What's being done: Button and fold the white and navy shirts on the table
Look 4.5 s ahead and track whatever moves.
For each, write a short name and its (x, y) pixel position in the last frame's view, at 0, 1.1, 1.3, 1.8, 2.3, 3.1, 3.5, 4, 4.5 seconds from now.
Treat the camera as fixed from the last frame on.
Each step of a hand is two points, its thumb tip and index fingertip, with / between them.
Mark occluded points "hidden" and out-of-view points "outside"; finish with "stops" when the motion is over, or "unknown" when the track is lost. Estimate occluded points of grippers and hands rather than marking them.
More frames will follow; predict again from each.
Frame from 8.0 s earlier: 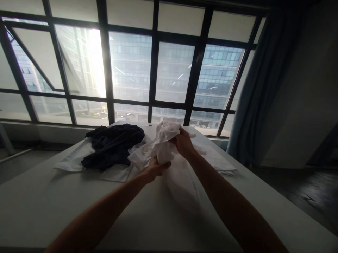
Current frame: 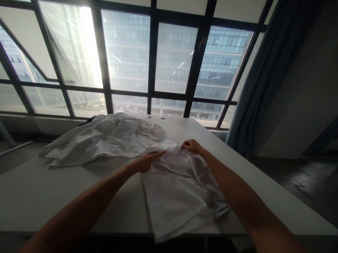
white button-up shirt: (180, 188) (161, 185) (161, 186) (164, 184) (163, 184) (162, 186) (162, 185) (161, 188) (161, 190)
right hand: (184, 147)/(184, 148) (179, 159)/(180, 154) (180, 157)/(182, 158) (182, 149)/(179, 145) (172, 147)/(174, 160) (173, 151)/(174, 151) (177, 145)/(174, 146) (166, 153)/(166, 149) (162, 161)/(162, 160)

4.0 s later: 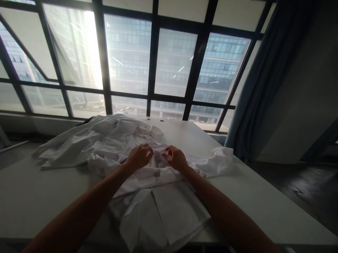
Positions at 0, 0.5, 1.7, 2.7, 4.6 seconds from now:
left hand: (152, 153)/(153, 152) (157, 165)/(158, 165) (158, 158)/(159, 160) (159, 166)/(152, 170) (157, 158)/(159, 161)
right hand: (163, 155)/(164, 151) (159, 163)/(160, 162) (162, 158)/(161, 161) (160, 161)/(160, 162) (160, 158)/(164, 162)

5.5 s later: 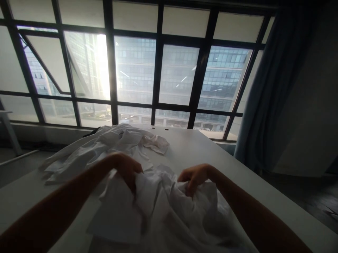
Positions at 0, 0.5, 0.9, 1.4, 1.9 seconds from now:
white button-up shirt: (161, 207) (123, 145) (128, 150) (123, 148) (119, 147)
left hand: (130, 183)/(136, 179) (116, 126)/(111, 118) unknown
right hand: (188, 191)/(182, 187) (147, 140)/(149, 133) (163, 160)/(163, 157) (164, 161)/(166, 157) (191, 165)/(192, 167)

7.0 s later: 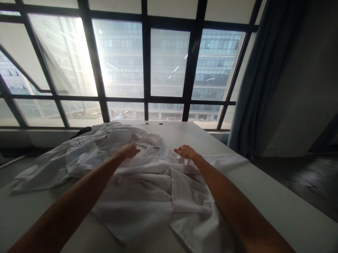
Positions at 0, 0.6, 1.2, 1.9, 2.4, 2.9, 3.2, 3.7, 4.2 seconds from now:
white button-up shirt: (161, 188) (157, 162) (160, 172) (161, 174) (160, 175) (159, 174) (160, 175) (161, 172) (162, 198)
left hand: (143, 152)/(138, 154) (144, 124)/(141, 121) (149, 156)/(147, 150) (130, 172)/(124, 171) (123, 166)/(125, 167) (120, 169)/(127, 155) (130, 181)/(132, 172) (117, 157)/(115, 162) (115, 209)/(130, 201)
right hand: (174, 151)/(178, 155) (168, 124)/(171, 121) (170, 159)/(172, 154) (203, 166)/(203, 166) (200, 166)/(195, 161) (204, 171)/(195, 150) (197, 174)/(189, 159) (216, 147)/(211, 154) (195, 171)/(198, 175)

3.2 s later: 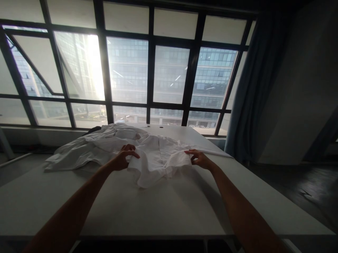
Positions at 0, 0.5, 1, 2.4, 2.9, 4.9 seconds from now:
white button-up shirt: (160, 159) (161, 154) (160, 167) (162, 170) (161, 171) (162, 177)
left hand: (137, 164)/(138, 159) (129, 143)/(126, 149) (133, 167)/(139, 170) (163, 181)/(154, 186) (146, 173)/(145, 163) unknown
right hand: (189, 163)/(184, 153) (203, 142)/(200, 148) (187, 160)/(189, 165) (177, 167)/(177, 168) (184, 173)/(183, 162) (206, 156)/(203, 154)

